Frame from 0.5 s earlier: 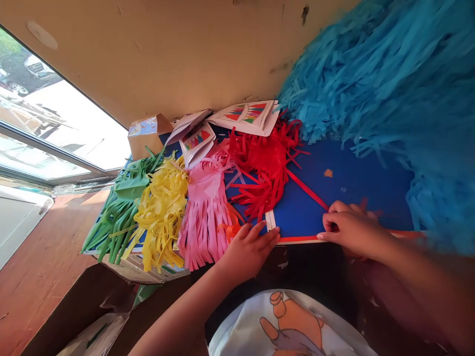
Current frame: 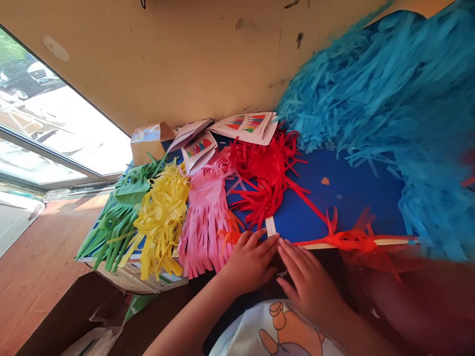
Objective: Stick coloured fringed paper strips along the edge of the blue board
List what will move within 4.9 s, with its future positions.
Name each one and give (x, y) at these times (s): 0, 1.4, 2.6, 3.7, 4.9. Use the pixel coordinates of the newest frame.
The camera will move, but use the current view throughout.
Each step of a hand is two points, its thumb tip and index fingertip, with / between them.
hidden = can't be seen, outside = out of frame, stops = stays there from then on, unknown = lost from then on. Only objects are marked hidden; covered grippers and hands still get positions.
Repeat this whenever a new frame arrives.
orange fringed paper tassel: (303, 243) (313, 279) (310, 274) (304, 303) hidden
left hand: (277, 267)/(281, 243) (298, 270)/(312, 266) (299, 273)/(303, 268) (311, 277)/(316, 277) (290, 279)/(290, 279)
right hand: (278, 279)/(273, 252) (327, 289)/(315, 283) (325, 282)/(318, 278) (313, 289)/(311, 287) unknown

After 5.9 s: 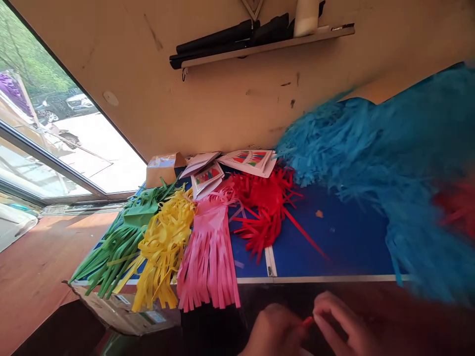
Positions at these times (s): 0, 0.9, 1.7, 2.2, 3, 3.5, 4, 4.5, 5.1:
orange fringed paper tassel: (307, 322) (288, 289) (292, 294) (291, 298) (291, 311) (297, 311) (302, 312) (307, 316) (320, 247)
left hand: (302, 331)/(303, 339) (293, 282)/(288, 296) (290, 294)/(290, 303) (288, 305)/(293, 318) (287, 316)/(294, 323) (289, 321)/(295, 330) (296, 316)/(295, 321) (296, 326)/(298, 325) (287, 320)/(284, 294)
right hand: (321, 311)/(318, 318) (332, 235)/(329, 233) (296, 292)/(294, 294) (301, 300)/(294, 302) (298, 304)/(297, 302) (296, 314)/(291, 300) (311, 302)/(309, 312) (320, 302)/(318, 309) (345, 209)/(344, 213)

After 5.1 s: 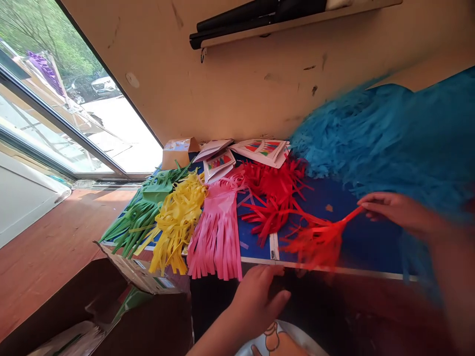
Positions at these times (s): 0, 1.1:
orange fringed paper tassel: (325, 238) (360, 224)
left hand: (285, 295)/(284, 274) (316, 301)/(321, 285)
right hand: (358, 204)/(356, 207) outside/(473, 211)

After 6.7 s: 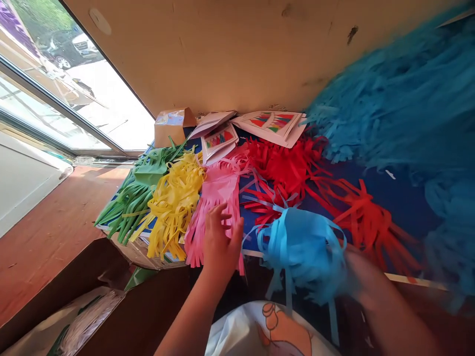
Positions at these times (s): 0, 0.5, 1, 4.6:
light blue fringed paper sheet: (306, 249) (313, 248) (305, 255) (310, 274)
left hand: (252, 223)/(241, 209) (315, 261)/(311, 240) (315, 262)/(312, 270) (294, 277)/(291, 278)
right hand: (323, 248)/(327, 249) (337, 261)/(333, 243) (324, 272)/(318, 252) (332, 266)/(309, 247)

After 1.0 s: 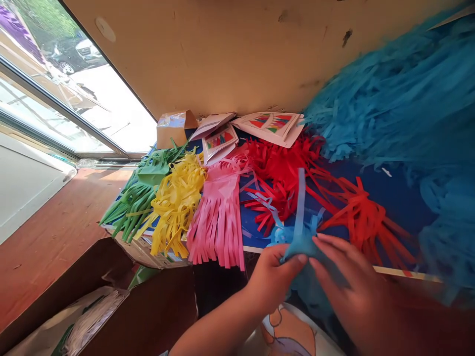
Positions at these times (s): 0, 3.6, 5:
light blue fringed paper sheet: (301, 249) (307, 268) (304, 239)
left hand: (311, 255)/(309, 264) (292, 271)/(289, 272) (306, 267)/(295, 237)
right hand: (319, 265)/(314, 246) (328, 260)/(307, 243) (337, 243)/(342, 229)

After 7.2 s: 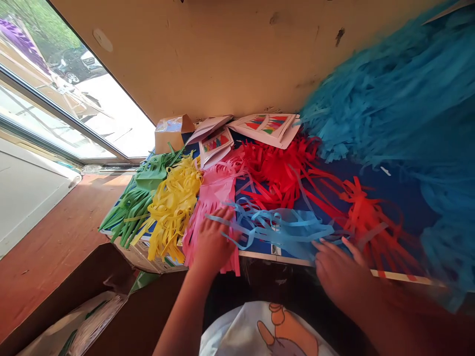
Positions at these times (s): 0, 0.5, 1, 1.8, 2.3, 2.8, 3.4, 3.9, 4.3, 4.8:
light blue fringed paper sheet: (292, 233) (298, 233) (301, 238) (297, 238) (299, 234) (304, 238) (303, 251) (304, 243) (299, 242) (299, 242)
left hand: (233, 229)/(231, 215) (308, 291)/(307, 257) (297, 269)/(302, 254) (291, 255)/(296, 250) (288, 247)/(292, 241) (304, 273)/(306, 263) (295, 279)/(291, 264) (284, 239)/(285, 234) (277, 233)/(276, 235) (278, 230)/(276, 233)
right hand: (321, 258)/(315, 260) (309, 264)/(308, 246) (352, 281)/(348, 255) (341, 310)/(329, 295) (325, 253)/(345, 242) unknown

